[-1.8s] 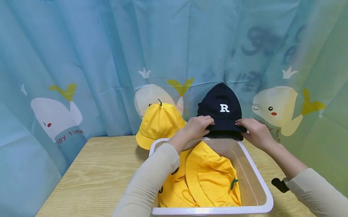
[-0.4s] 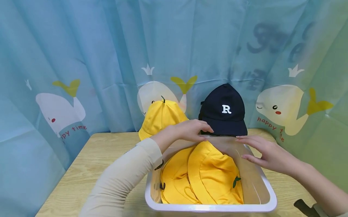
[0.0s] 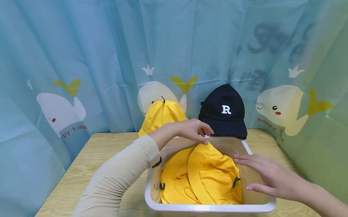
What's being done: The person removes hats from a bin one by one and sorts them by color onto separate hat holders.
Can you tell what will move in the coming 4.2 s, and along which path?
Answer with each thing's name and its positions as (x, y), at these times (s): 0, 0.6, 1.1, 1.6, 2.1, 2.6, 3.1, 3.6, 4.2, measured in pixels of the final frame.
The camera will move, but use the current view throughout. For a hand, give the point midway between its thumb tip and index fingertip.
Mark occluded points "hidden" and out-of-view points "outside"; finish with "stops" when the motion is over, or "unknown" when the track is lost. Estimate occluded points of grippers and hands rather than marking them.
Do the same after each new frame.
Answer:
yellow bucket hat with green sprout: (214, 174) (214, 174) (214, 174) (212, 176) (210, 168) (205, 159) (197, 137) (189, 115) (196, 110)
left hand: (211, 140) (222, 154) (220, 160) (206, 161) (203, 147) (197, 137) (174, 118) (161, 107) (174, 104)
right hand: (240, 175) (242, 196) (242, 192) (242, 191) (241, 190) (242, 190) (241, 191) (227, 162) (198, 141)

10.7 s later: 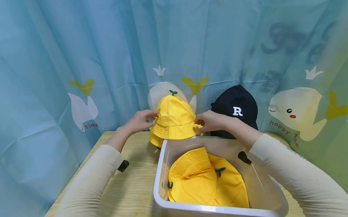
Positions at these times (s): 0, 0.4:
left hand: (157, 119) (167, 117)
right hand: (197, 130) (199, 144)

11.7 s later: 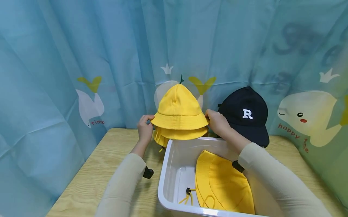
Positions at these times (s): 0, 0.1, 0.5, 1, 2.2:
yellow bucket hat with green sprout: hidden (179, 112) (179, 117) (179, 116) (180, 123)

